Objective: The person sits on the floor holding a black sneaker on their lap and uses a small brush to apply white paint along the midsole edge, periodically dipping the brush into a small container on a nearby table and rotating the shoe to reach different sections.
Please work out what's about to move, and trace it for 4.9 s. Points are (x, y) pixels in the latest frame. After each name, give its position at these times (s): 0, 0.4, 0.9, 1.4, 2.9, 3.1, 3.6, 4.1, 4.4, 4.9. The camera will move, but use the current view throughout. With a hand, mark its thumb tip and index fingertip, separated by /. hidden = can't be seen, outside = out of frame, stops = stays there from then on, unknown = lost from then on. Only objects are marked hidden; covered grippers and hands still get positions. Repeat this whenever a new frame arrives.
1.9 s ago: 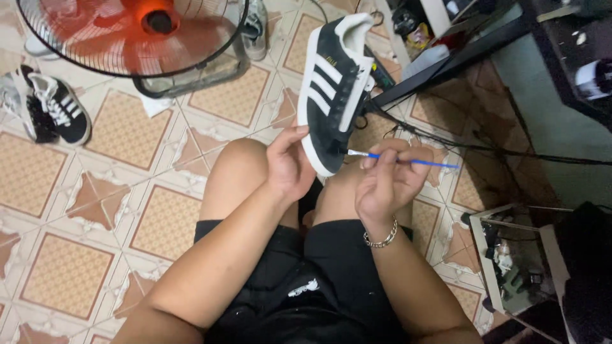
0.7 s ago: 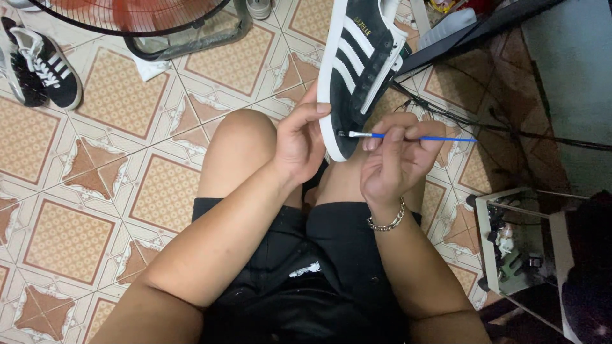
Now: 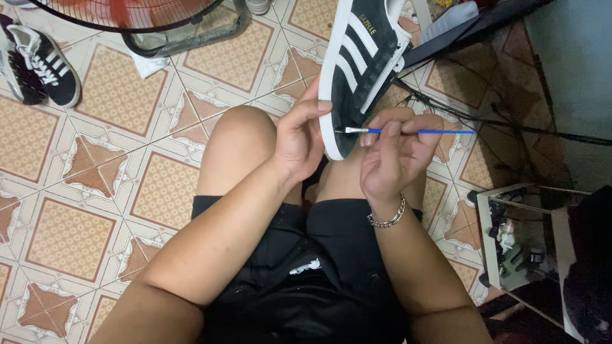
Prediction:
black sneaker with white stripes, no laces: (361, 67) (361, 67) (362, 68) (361, 67) (327, 84) (329, 87) (355, 69) (365, 68) stops
small blue paintbrush: (406, 131) (406, 131) (406, 130) (407, 133) outside outside (519, 143) (407, 129) (415, 134) (406, 134)
left hand: (324, 104)/(342, 65) (324, 105)/(342, 64) (323, 104)/(342, 63) (324, 104)/(341, 64) (285, 101)/(311, 93) (288, 103)/(312, 95) (315, 91)/(341, 83) stops
right hand: (392, 123)/(409, 123) (392, 123)/(408, 124) (391, 123)/(407, 123) (391, 123)/(406, 126) outside outside (508, 123)/(518, 133) (393, 117)/(410, 122) (395, 120)/(412, 127) (389, 123)/(404, 129)

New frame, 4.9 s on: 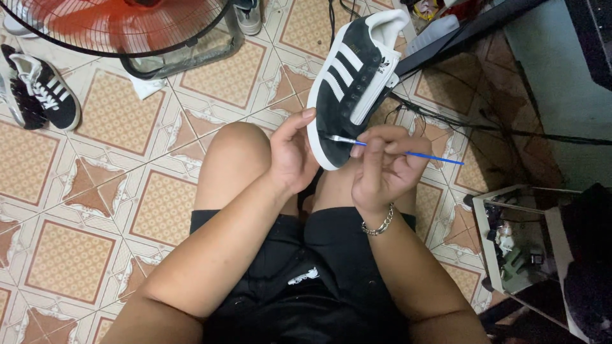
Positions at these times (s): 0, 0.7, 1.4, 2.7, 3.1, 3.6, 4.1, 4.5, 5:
black sneaker with white stripes, no laces: (355, 89) (356, 90) (354, 89) (324, 119) (328, 123) (329, 125) (336, 123) (358, 110) (362, 112)
small blue paintbrush: (394, 150) (399, 157) (458, 163) outside outside outside outside (463, 153) (390, 149)
left hand: (308, 111)/(333, 107) (310, 113)/(332, 110) (307, 107)/(339, 101) (273, 115)/(307, 117) (279, 118)/(314, 119) (282, 121)/(313, 123) (285, 118)/(317, 124) (306, 108)/(336, 109) (315, 111)/(339, 122)
right hand: (377, 140)/(393, 146) (377, 142)/(395, 149) (438, 141)/(451, 151) outside outside outside outside (453, 140)/(471, 147) (375, 143)/(393, 143)

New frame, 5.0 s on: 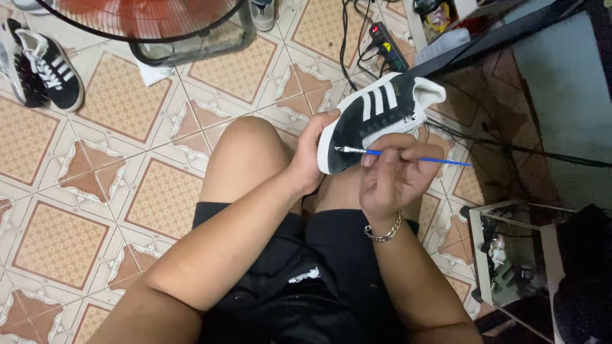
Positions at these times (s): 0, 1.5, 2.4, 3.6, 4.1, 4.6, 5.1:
black sneaker with white stripes, no laces: (376, 118) (377, 122) (375, 123) (350, 126) (336, 124) (332, 125) (370, 108)
small blue paintbrush: (404, 157) (407, 157) (407, 159) (512, 196) outside outside (496, 175)
left hand: (329, 114)/(352, 126) (333, 117)/(357, 129) (334, 116)/(358, 125) (305, 118)/(327, 120) (291, 114)/(321, 118) (287, 115)/(318, 119) (314, 102)/(347, 105)
right hand: (390, 149)/(407, 151) (391, 150)/(406, 152) (387, 149)/(404, 152) (510, 176)/(526, 190) outside outside (482, 154)/(493, 165)

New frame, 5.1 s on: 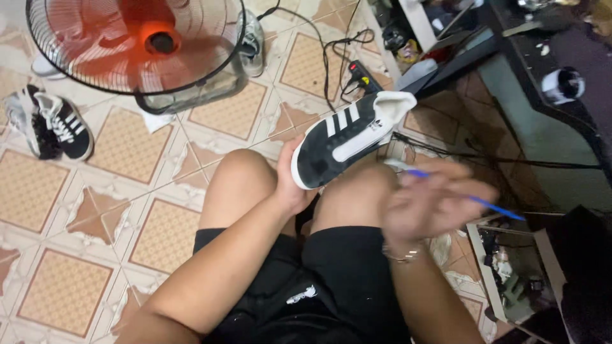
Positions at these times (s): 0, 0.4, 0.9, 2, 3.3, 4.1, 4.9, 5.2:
black sneaker with white stripes, no laces: (348, 139) (352, 135) (353, 137) (352, 138) (325, 153) (324, 154) (357, 136) (356, 134)
small blue paintbrush: (457, 191) (370, 186) (364, 184) (364, 186) outside outside (372, 191) (368, 190)
left hand: (296, 137)/(327, 137) (300, 139)/(327, 138) (300, 139)/(329, 143) (299, 140)/(326, 143) (282, 147)/(310, 149) (281, 149)/(309, 149) (303, 140)/(330, 139) (302, 140)/(331, 139)
right hand: (442, 173)/(454, 183) (351, 174)/(370, 177) (343, 172)/(361, 175) (343, 174)/(362, 177) outside (606, 105)/outside (352, 176)/(371, 179) (347, 175)/(365, 178)

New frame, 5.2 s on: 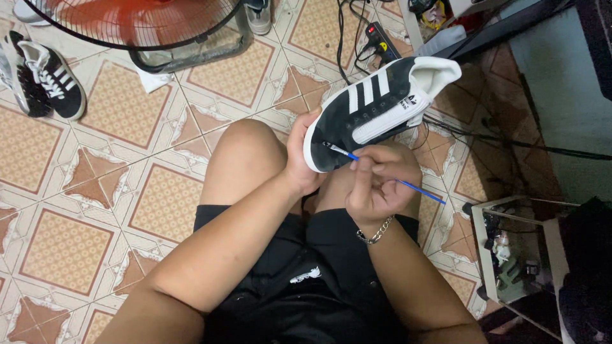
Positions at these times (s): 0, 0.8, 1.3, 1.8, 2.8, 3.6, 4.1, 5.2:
black sneaker with white stripes, no laces: (373, 110) (376, 111) (377, 111) (370, 101) (274, 22) (253, 26) (261, 28) (308, 101)
small blue paintbrush: (385, 174) (386, 177) (384, 178) (409, 189) (428, 141) (420, 138) (420, 138) outside
left hand: (312, 113)/(344, 113) (313, 113)/(342, 113) (313, 112)/(345, 114) (305, 104)/(338, 103) (228, 96)/(274, 56) (249, 94)/(270, 49) (249, 99)/(280, 49) (261, 111)/(312, 111)
right hand: (363, 156)/(383, 161) (363, 158)/(385, 168) (362, 160)/(382, 166) (400, 175)/(410, 179) (420, 130)/(427, 135) (410, 129)/(419, 131) (410, 128)/(418, 132) outside

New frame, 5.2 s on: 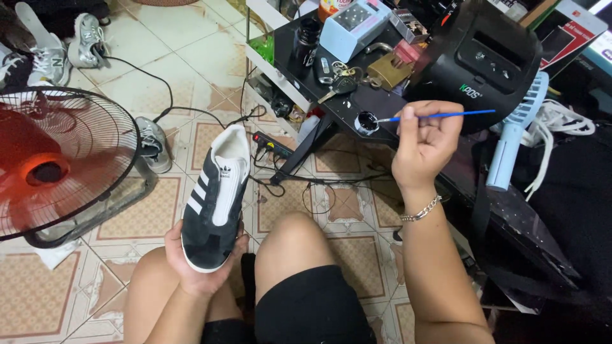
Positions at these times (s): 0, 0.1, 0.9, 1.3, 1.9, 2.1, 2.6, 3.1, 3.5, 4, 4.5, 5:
black sneaker with white stripes, no laces: (217, 199) (218, 201) (239, 176) (238, 170) (245, 174) (245, 174) (246, 174) (245, 174) (244, 173) (234, 188) (238, 187) (248, 176)
small blue paintbrush: (433, 116) (425, 115) (425, 181) (291, 227) (278, 230) (281, 230) (278, 228) (281, 230) (303, 228) (455, 132) (447, 119) (368, 206)
left hand: (177, 221)/(224, 205) (177, 221)/(223, 205) (198, 202)/(234, 183) (200, 200)/(233, 183) (205, 201)/(240, 187) (205, 202)/(241, 186) (205, 202)/(242, 188) (205, 202)/(242, 186) (204, 202)/(236, 184) (195, 207)/(226, 180) (200, 208)/(231, 182) (208, 199)/(240, 182)
right hand: (406, 109)/(423, 112) (399, 110)/(415, 111) (412, 163)/(419, 171) (274, 222)/(287, 222) (258, 227)/(273, 224) (262, 226)/(277, 223) (260, 225)/(273, 223) (263, 227)/(278, 223) (285, 218)/(301, 219) (440, 121)/(465, 123) (423, 108)/(437, 114) (352, 191)/(361, 195)

